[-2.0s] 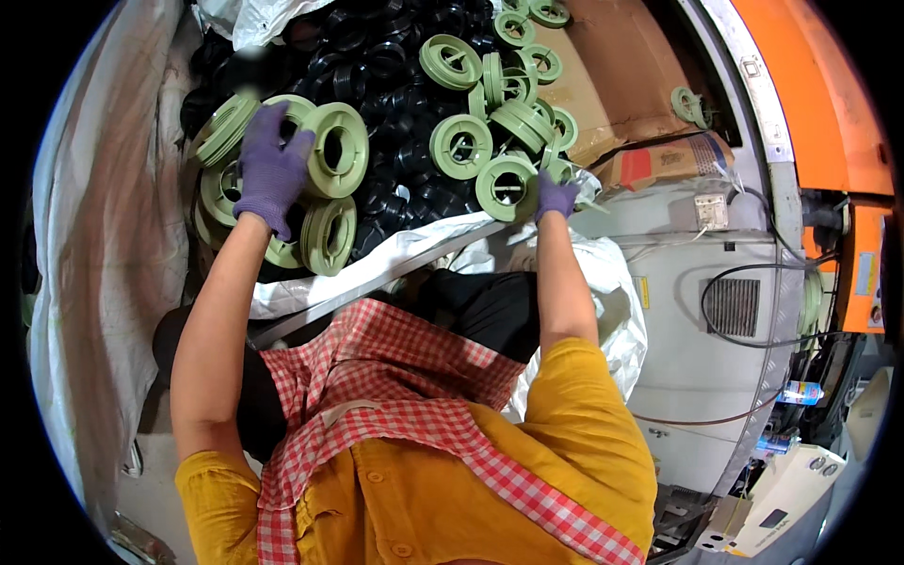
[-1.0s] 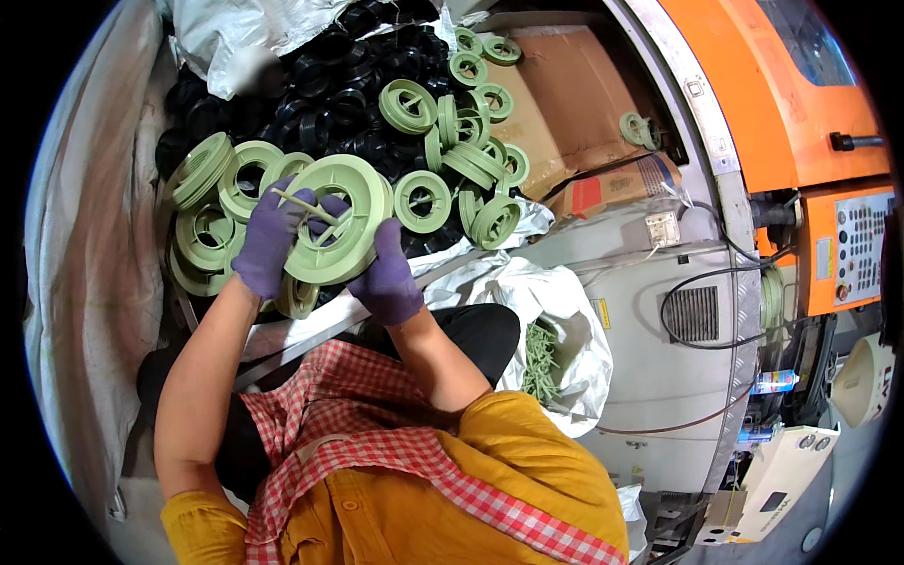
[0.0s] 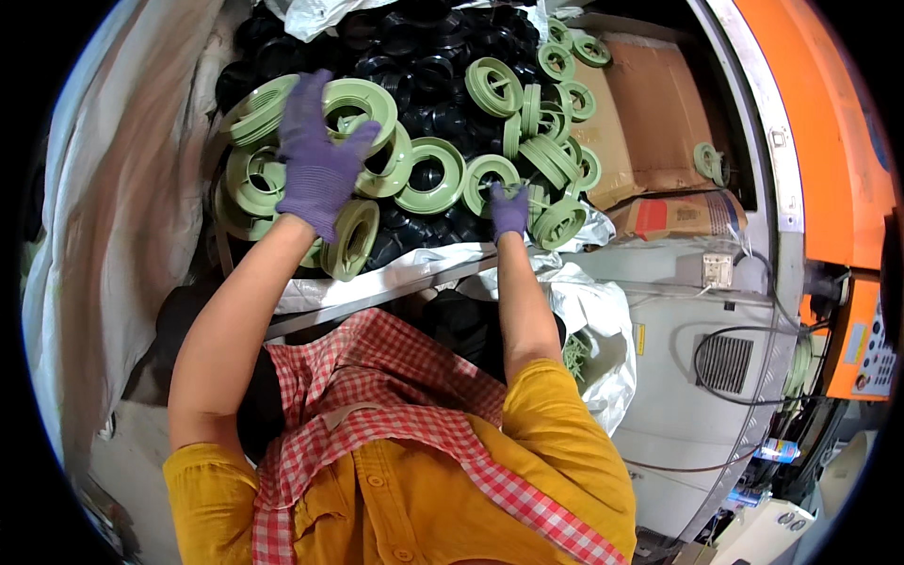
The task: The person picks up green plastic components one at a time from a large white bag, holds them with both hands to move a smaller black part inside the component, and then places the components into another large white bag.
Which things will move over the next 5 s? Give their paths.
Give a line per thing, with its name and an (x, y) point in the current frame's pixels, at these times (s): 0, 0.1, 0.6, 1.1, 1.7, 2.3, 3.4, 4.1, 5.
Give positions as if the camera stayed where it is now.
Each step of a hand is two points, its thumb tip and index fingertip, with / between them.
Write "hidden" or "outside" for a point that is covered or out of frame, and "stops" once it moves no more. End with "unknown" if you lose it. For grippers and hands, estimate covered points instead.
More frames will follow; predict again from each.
green plastic ring: (490, 185) (493, 186) (406, 152) (410, 167) (361, 121) (357, 120) hidden hidden hidden
green plastic ring: (559, 223) (559, 223) (559, 223) (559, 223) (561, 219) (562, 217) (374, 139) (337, 113) (322, 127)
bunch of thin green plastic sprues: (525, 195) (526, 196) (505, 178) (546, 182) (577, 185) hidden (446, 180) (564, 355) hidden
left hand: (367, 122)/(321, 77) (380, 136)/(351, 96) (391, 140)/(377, 106) (393, 145)/(382, 113) (345, 117)/(316, 76) (344, 153)/(333, 104) (335, 101)/(329, 92) (326, 121)/(293, 86) (300, 139)/(293, 105)
right hand: (505, 181)/(523, 185) (501, 182)/(513, 183) (445, 186)/(464, 174) (416, 197)/(419, 157) (566, 178)/(580, 176) (546, 207)/(570, 227) (473, 171)/(445, 149) (547, 370)/(578, 357) (545, 165)/(561, 168)

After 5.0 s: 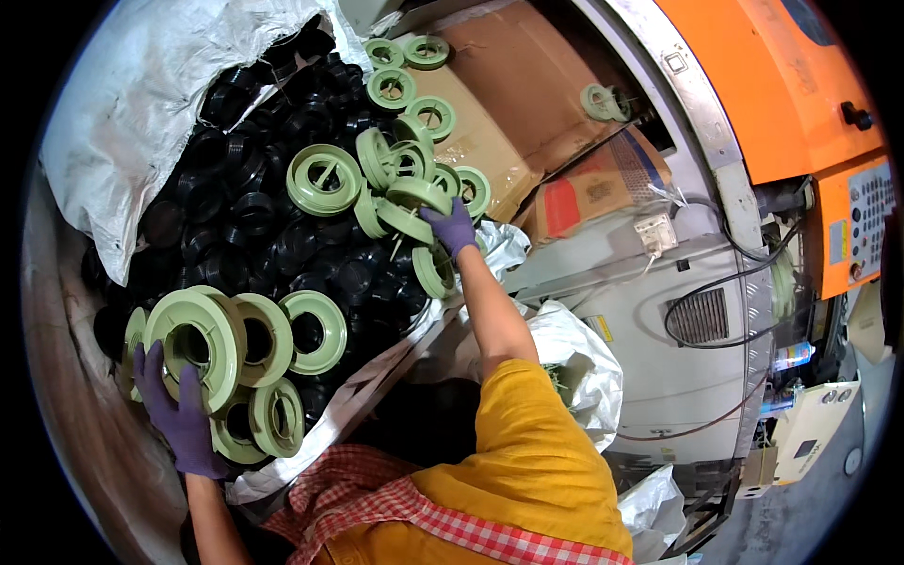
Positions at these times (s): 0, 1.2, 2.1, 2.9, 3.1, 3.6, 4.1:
green plastic ring: (418, 198) (233, 326) (194, 366) hidden hidden hidden hidden
green plastic ring: (404, 222) (386, 312) (282, 399) (142, 349) stops
green plastic ring: hidden hidden (335, 327) (275, 359) (246, 405) (252, 398) (193, 353)
bunch of thin green plastic sprues: hidden hidden hidden (370, 257) (354, 332) (357, 299) (361, 273)
left hand: (183, 371)/(158, 344) (246, 351)/(193, 298) (228, 374)/(247, 358) (192, 351)/(213, 319) (217, 377)/(226, 337) (221, 351)/(208, 317) (167, 332)/(153, 310)
right hand: (426, 212)/(446, 203) (356, 388)/(350, 363) (310, 416)/(287, 374) (325, 336)/(313, 333) (315, 349)/(315, 322) (300, 372)/(255, 345) (384, 290)/(385, 263)

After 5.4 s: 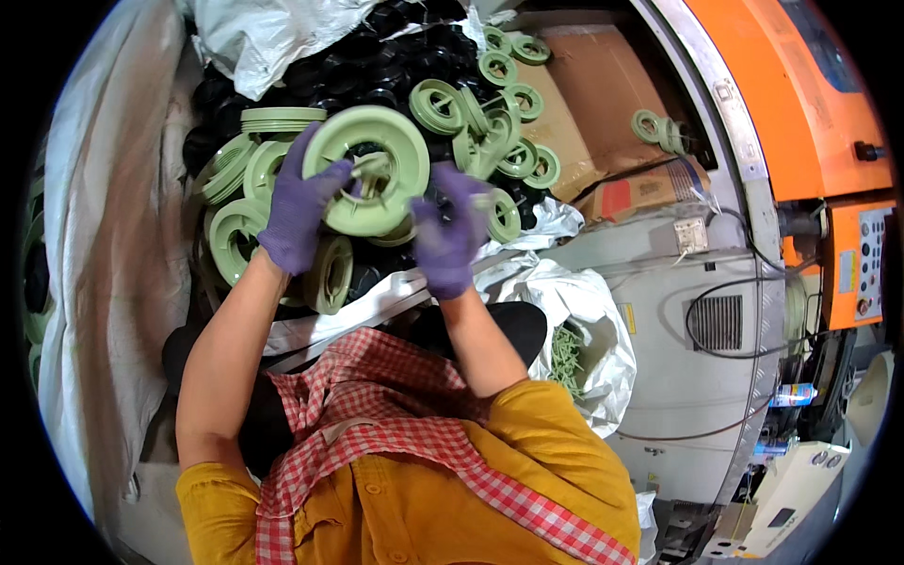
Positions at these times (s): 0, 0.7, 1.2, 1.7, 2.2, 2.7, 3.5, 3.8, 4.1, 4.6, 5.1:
green plastic ring: (367, 169) (353, 165) (322, 134) (346, 116) stops
green plastic ring: (497, 215) (497, 215) (498, 214) (469, 156) (381, 174) (366, 186) (313, 137) (319, 154) (329, 144) stops
green plastic ring: (438, 107) (438, 107) (438, 107) (438, 107) (438, 107) (438, 107) (438, 107) (431, 107) (457, 101) (369, 140) (395, 145)
bunch of thin green plastic sprues: (473, 191) hidden hidden hidden hidden (420, 153) (494, 115) (473, 110) hidden hidden hidden
left hand: (351, 169)/(338, 135) (328, 149)/(336, 152) (307, 145)/(263, 123) (339, 173)/(318, 134) (363, 179)/(358, 140) (351, 178)/(345, 170) (304, 140)/(263, 121) (321, 164)/(284, 122) (342, 147)/(299, 105) (338, 140)/(346, 124) (332, 139)/(338, 118)
right hand: (419, 201)/(423, 176) (360, 177)/(359, 152) (500, 190)/(521, 178) (454, 199)/(469, 175) (460, 187)/(395, 157) (323, 250)/(356, 173) (456, 128)/(464, 120) (435, 136)/(439, 123) (466, 129)/(470, 122) (408, 184)/(419, 166) (357, 199)/(404, 128)

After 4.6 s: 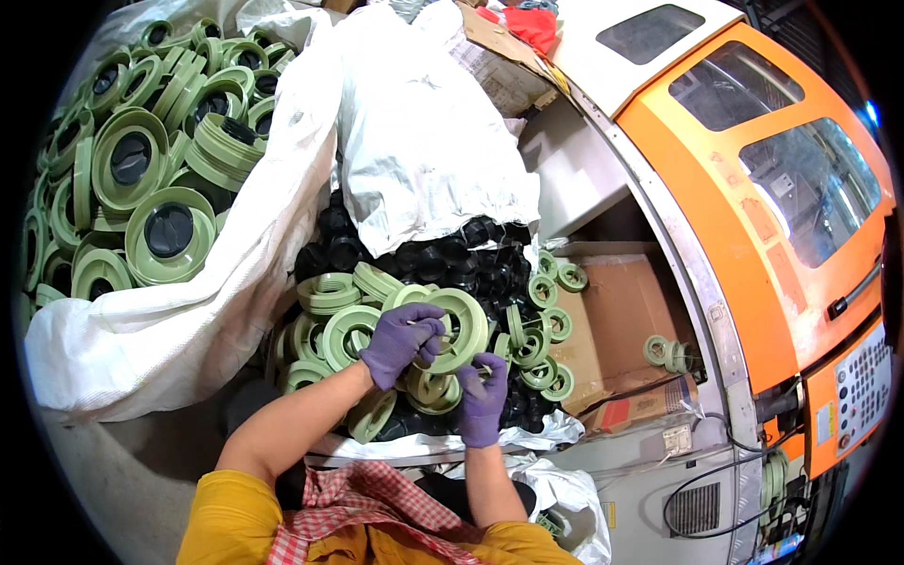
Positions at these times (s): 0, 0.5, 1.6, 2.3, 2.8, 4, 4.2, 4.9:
green plastic ring: (449, 329) (465, 339) (397, 275) (420, 272) stops
green plastic ring: (516, 326) (516, 326) (516, 326) (534, 340) (451, 326) (389, 270) (383, 283) (387, 305)
bunch of thin green plastic sprues: hidden hidden (525, 356) hidden hidden (592, 457) (565, 519) hidden
left hand: (436, 322)/(442, 313) (431, 319)/(435, 305) (393, 268)/(380, 251) (431, 316)/(422, 290) (451, 326)/(435, 296) (379, 261)/(362, 241) (381, 274)/(364, 252) (388, 288)/(380, 266)
right hand: (468, 370)/(479, 359) (437, 366)/(478, 331) (506, 352)/(518, 346) (531, 361)/(527, 359) (462, 379)/(482, 354) (580, 461)/(600, 456) (568, 522)/(592, 523) (522, 368)/(527, 362)

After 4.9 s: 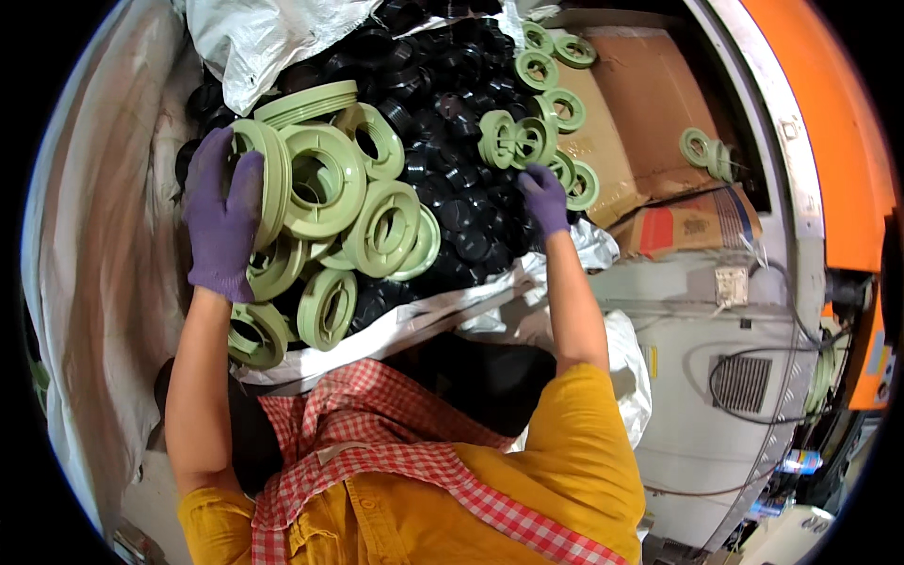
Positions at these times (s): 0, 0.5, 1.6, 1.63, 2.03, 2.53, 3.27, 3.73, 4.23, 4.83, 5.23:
green plastic ring: (257, 184) (252, 205) (235, 238) stops
green plastic ring: (497, 138) (486, 143) (374, 260) (376, 263) (367, 298) hidden hidden (374, 306) stops
green plastic ring: (557, 171) (557, 171) (557, 171) (557, 171) (552, 178) (427, 258) (372, 245) (362, 241) (385, 239) stops
green plastic ring: (531, 143) (531, 143) (531, 143) (531, 143) (531, 143) (531, 143) (531, 143) (541, 169) (527, 161) (397, 243) (270, 116)
bunch of thin green plastic sprues: hidden hidden hidden hidden hidden (512, 202) (547, 172) (556, 164) hidden hidden hidden
left hand: (245, 162)/(229, 137) (243, 167)/(228, 139) (349, 228)/(329, 192) (346, 228)/(329, 188) (368, 305)/(379, 265) (372, 266)/(389, 223) (338, 231)/(341, 219) (349, 255)/(365, 226) (393, 286)/(385, 217) (372, 241)/(351, 201) (239, 140)/(210, 108)
right hand: (519, 177)/(525, 167) (472, 163)/(497, 145) (471, 237)/(415, 213) (484, 227)/(421, 208) (539, 157)/(558, 157) (469, 245)/(479, 222) (380, 293)/(386, 252) (535, 181)/(538, 167) (542, 173)/(548, 145) (439, 259)/(432, 205) (575, 175)/(593, 172)

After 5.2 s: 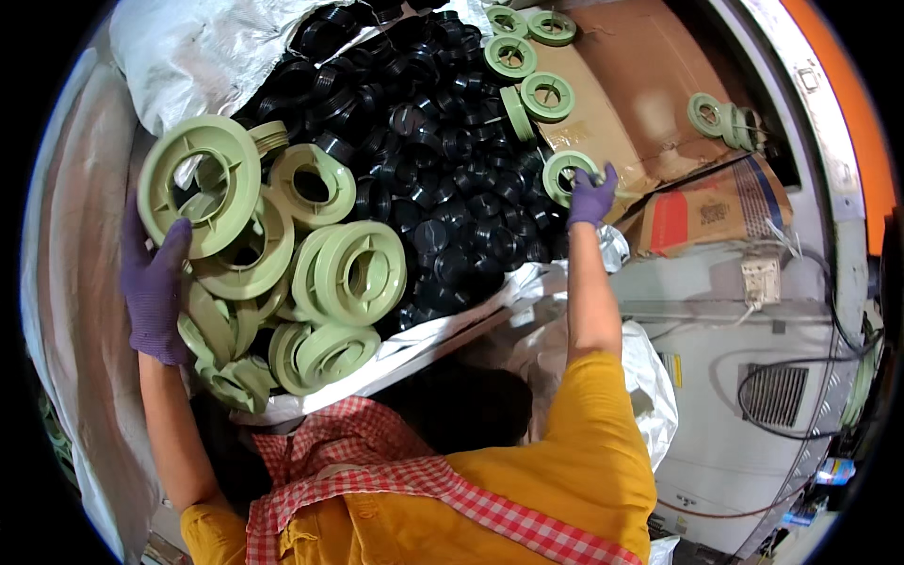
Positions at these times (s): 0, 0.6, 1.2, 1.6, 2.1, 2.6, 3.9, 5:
green plastic ring: (199, 185) (243, 238) (243, 238) (243, 238) (243, 238) (243, 238) hidden hidden
green plastic ring: (571, 178) (453, 222) (408, 257) (359, 214) (458, 177) stops
green plastic ring: (517, 113) (517, 113) (517, 113) (517, 113) (517, 113) (493, 124) (279, 238) (313, 191)
bunch of thin green plastic sprues: hidden (546, 212) (495, 172) (467, 152) (542, 136) hidden (485, 215) (602, 116)
left hand: (170, 221)/(147, 192) (445, 250)/(403, 164) (387, 270)/(349, 228) (311, 208)/(281, 168) (365, 274)/(338, 220) (375, 333)/(372, 303) (193, 242)/(232, 210) (307, 251)/(287, 190)
right hand: (574, 170)/(596, 164) (515, 256)/(519, 252) (471, 321)/(430, 255) (480, 177)/(474, 150) (512, 141)/(516, 136) (492, 135)/(511, 123) (503, 206)/(483, 176) (569, 109)/(573, 102)

